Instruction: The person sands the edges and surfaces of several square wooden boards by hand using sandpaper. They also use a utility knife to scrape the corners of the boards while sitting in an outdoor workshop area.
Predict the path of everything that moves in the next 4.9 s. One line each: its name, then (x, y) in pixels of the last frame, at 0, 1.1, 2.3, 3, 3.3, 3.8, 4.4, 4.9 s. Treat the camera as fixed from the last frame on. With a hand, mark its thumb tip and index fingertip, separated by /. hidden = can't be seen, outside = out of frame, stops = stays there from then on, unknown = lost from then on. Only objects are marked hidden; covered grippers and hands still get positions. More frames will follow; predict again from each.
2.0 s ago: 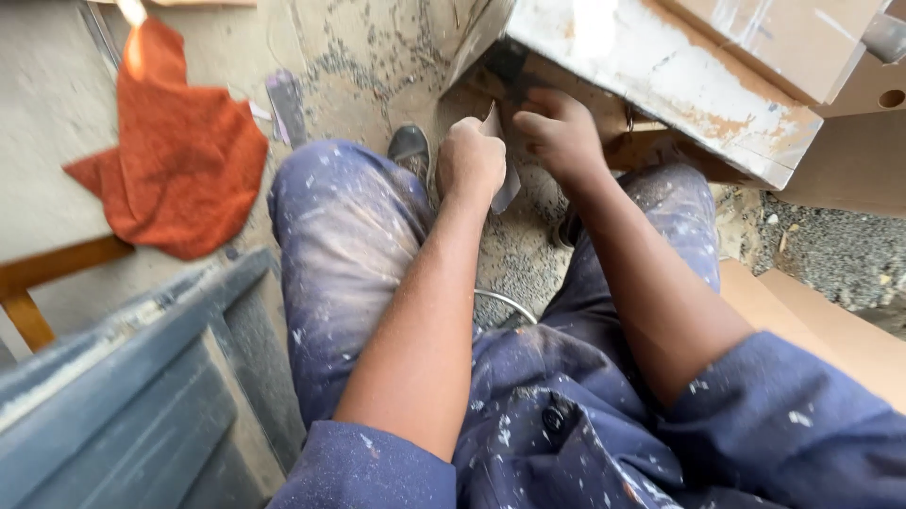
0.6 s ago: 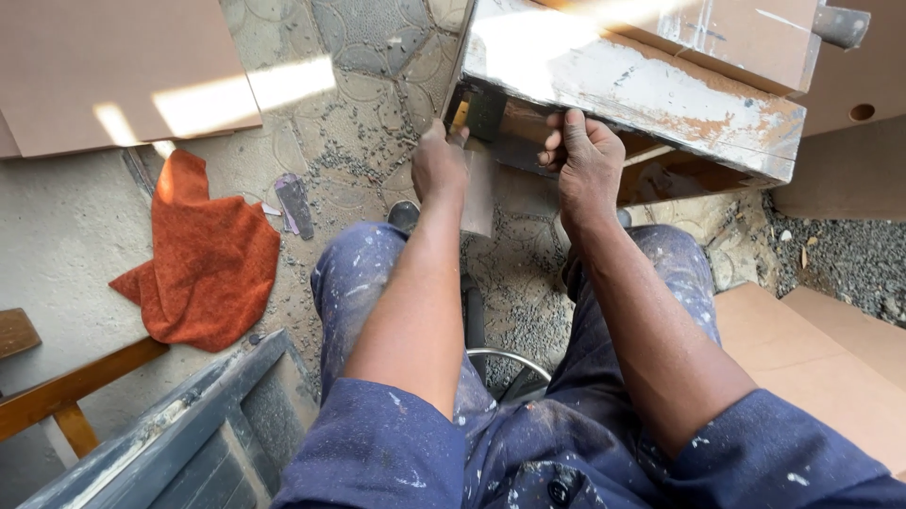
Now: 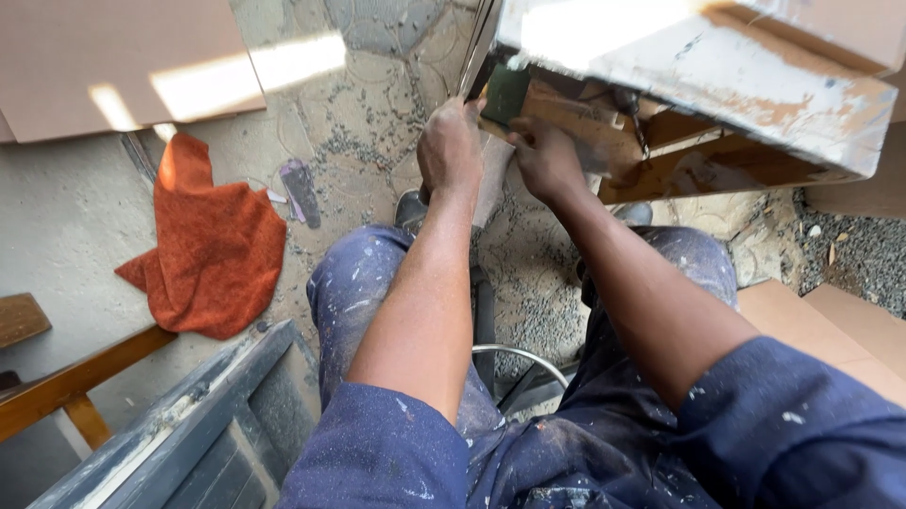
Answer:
folded sandpaper sheet: (491, 181) (511, 162) (535, 127) (536, 127) (535, 123) (523, 142) stops
smartphone in green case: (504, 96) hidden (534, 17) (527, 22) (552, 55) (555, 74) (551, 70) (551, 68)
left hand: (481, 102)/(475, 116) (499, 60)/(469, 61) (513, 12)/(468, 33) (517, 9)/(472, 31) (517, 9)/(474, 28) (501, 39)/(464, 49) (500, 45)/(465, 49) (500, 47)/(465, 50)
right hand: (508, 133)/(510, 122) (501, 89)/(514, 73) (513, 48)/(541, 31) (515, 55)/(543, 24) (564, 59)/(545, 57) (566, 63)/(542, 72) (572, 63)/(541, 55) (573, 62)/(536, 53)

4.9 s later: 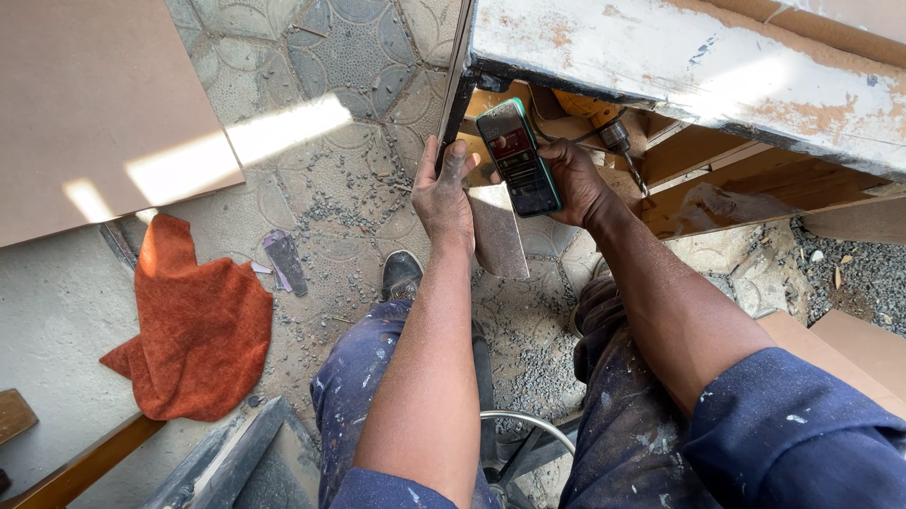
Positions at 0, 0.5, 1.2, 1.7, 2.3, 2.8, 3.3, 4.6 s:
folded sandpaper sheet: (498, 232) (497, 233) (496, 232) (497, 234) (494, 251) (486, 267) (474, 297) outside
smartphone in green case: (520, 157) (518, 155) (516, 154) (511, 153) (484, 145) (473, 180) hidden hidden
left hand: (465, 142)/(434, 137) (465, 142)/(432, 137) (466, 142)/(433, 137) (466, 145)/(432, 138) (459, 167)/(418, 160) (459, 188)/(421, 180) (434, 232)/(416, 226) (142, 489)/(138, 456)
right hand: (541, 154)/(503, 143) (540, 152)/(500, 144) (537, 153)/(502, 147) (523, 145)/(503, 146) (466, 166)/(505, 145) (463, 209)/(491, 177) (467, 254)/(461, 241) outside

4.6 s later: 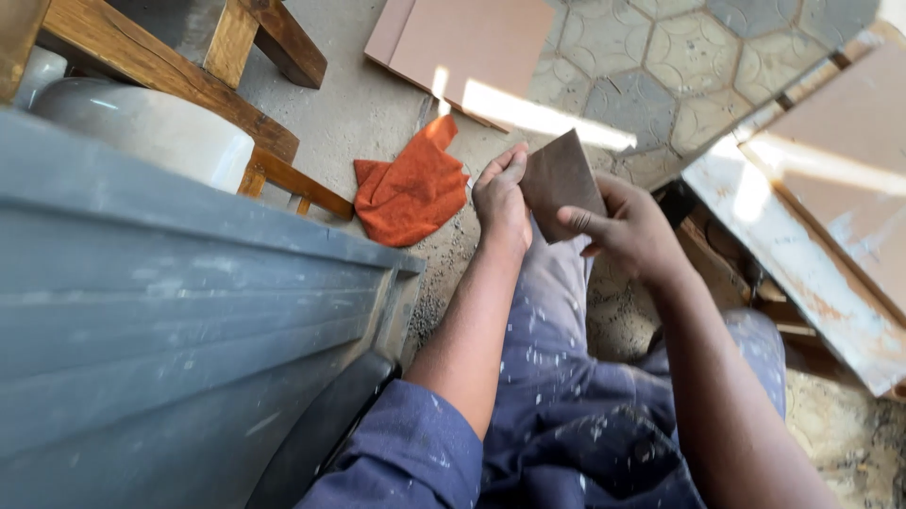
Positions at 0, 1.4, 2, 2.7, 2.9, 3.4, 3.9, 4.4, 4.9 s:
folded sandpaper sheet: (561, 187) (436, 47) (481, 20) (597, 29) (714, 65) outside outside outside outside
square brown wooden board: (473, 49) (477, 54) (506, 32) (594, 2) (701, 18) outside (901, 204) (905, 225) (900, 206)
left hand: (524, 150)/(520, 143) (406, 54)/(384, 62) (466, 48)/(461, 47) (604, 73)/(593, 50) (711, 141)/(706, 95) (869, 312)/(881, 268) (876, 356)/(857, 324) (894, 415)/(902, 419) (886, 393)/(858, 396)
right hand: (550, 211)/(564, 204) (452, 64)/(442, 36) (488, 47)/(474, 22) (606, 82)/(591, 39) (709, 137)/(710, 92) (858, 299)/(891, 260) (878, 344)/outside (903, 419)/outside outside

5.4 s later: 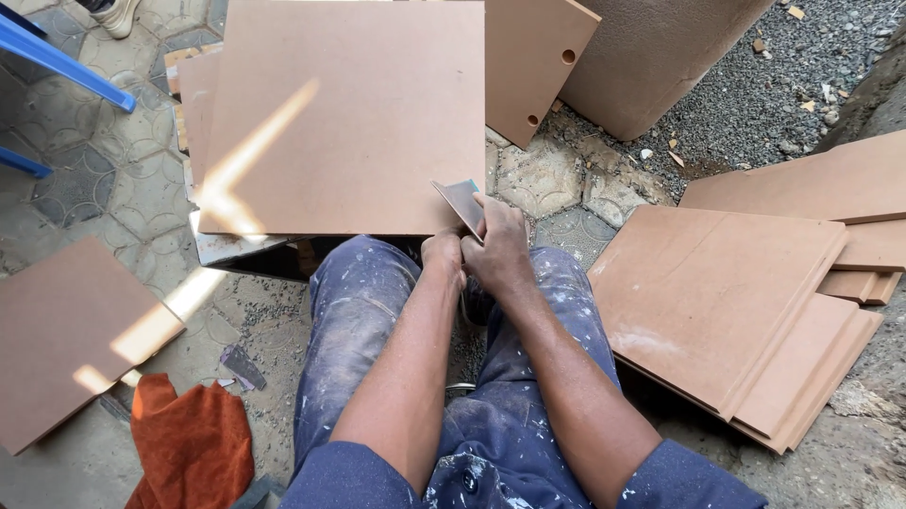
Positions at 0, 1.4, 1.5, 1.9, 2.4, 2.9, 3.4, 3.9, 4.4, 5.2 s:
folded sandpaper sheet: (462, 206) (491, 197) (492, 187) (495, 203) (488, 185) (479, 162) (483, 213) (477, 217) (477, 230) (490, 201)
square brown wooden board: (348, 116) (336, 107) (335, 106) (347, 111) (348, 104) (327, 110) (326, 114) (324, 119) (330, 122) (324, 107)
left hand: (464, 216)/(459, 227) (469, 167)/(461, 208) (470, 167)/(461, 209) (460, 143)/(432, 113) (481, 139)/(438, 108) (462, 131)/(408, 95) (468, 151)/(409, 97) (467, 149)/(411, 96) (467, 148)/(410, 96) (461, 151)/(421, 110)
right hand: (470, 236)/(472, 194) (473, 213)/(461, 210) (472, 202)/(456, 199) (489, 227)/(475, 224) (466, 177)/(465, 169) (466, 167)/(468, 141) (503, 240)/(475, 189) (496, 236)/(471, 187) (488, 257)/(477, 190) (482, 210)/(491, 179)

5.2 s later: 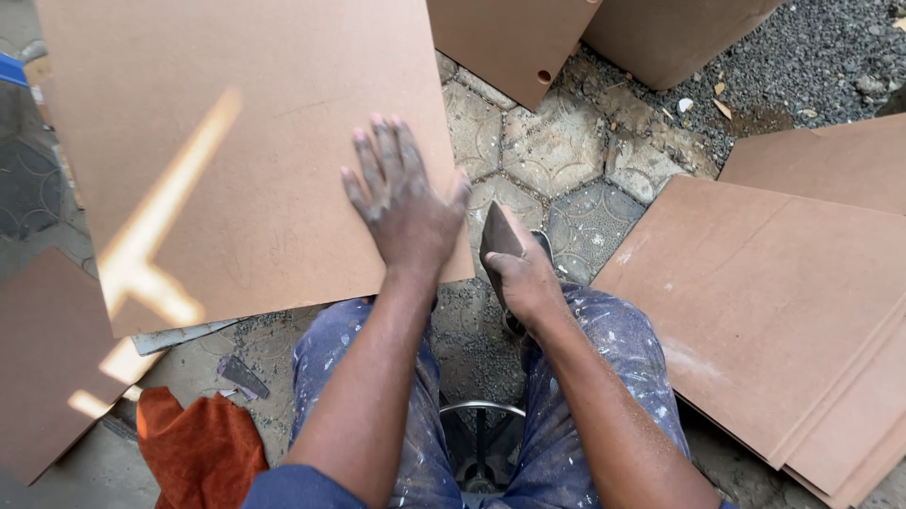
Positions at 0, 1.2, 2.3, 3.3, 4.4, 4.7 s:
folded sandpaper sheet: (498, 243) (536, 186) (499, 249) (418, 195) (485, 269) (478, 260)
left hand: (457, 180)/(397, 123) (479, 154)/(467, 145) (423, 113)/(398, 96) (374, 109)/(373, 75) (419, 131)/(411, 89) (449, 141)/(410, 90)
right hand: (487, 260)/(499, 208) (546, 184)/(562, 164) (509, 274)/(505, 228) (395, 208)/(425, 141) (459, 228)/(473, 222) (472, 261)/(462, 246)

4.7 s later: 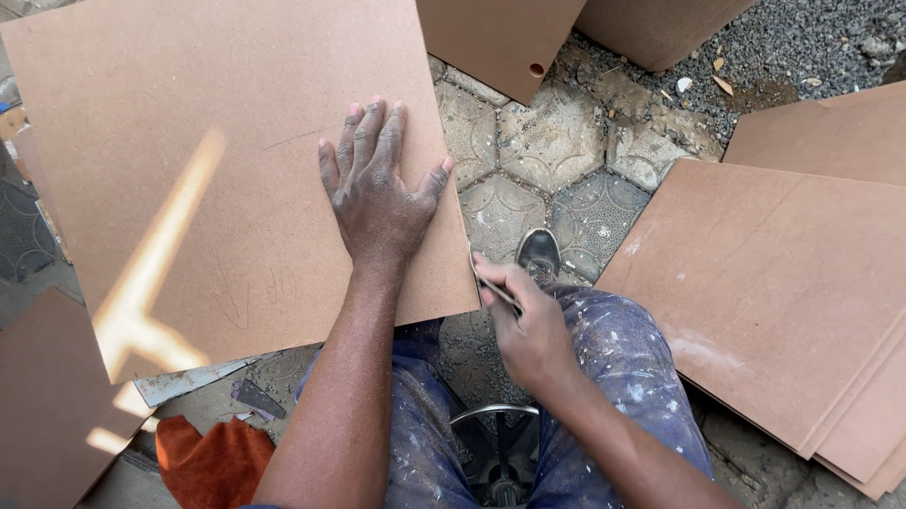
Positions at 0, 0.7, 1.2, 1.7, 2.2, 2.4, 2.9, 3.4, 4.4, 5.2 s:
folded sandpaper sheet: (491, 286) (478, 248) (500, 310) (498, 302) (495, 277) (483, 221) (491, 283) (478, 284) (501, 315) (490, 266)
square brown wooden board: (241, 167) (248, 165) (246, 160) (253, 159) (253, 162) (258, 162) (255, 167) (253, 175) (246, 174) (250, 162)
left hand: (449, 159)/(402, 109) (471, 172)/(401, 104) (459, 171)/(399, 100) (457, 173)/(400, 99) (458, 170)/(401, 99) (460, 168)/(399, 100) (457, 171)/(396, 99) (457, 169)/(397, 102) (465, 199)/(398, 127) (463, 203)/(400, 126)
right hand: (486, 289)/(473, 271) (466, 203)/(473, 226) (484, 276)/(488, 276) (475, 267)/(477, 277) (470, 242)/(478, 257) (492, 222)/(486, 186) (505, 307)/(487, 263) (510, 325)/(479, 253) (487, 284)/(484, 284) (468, 232)/(469, 247)

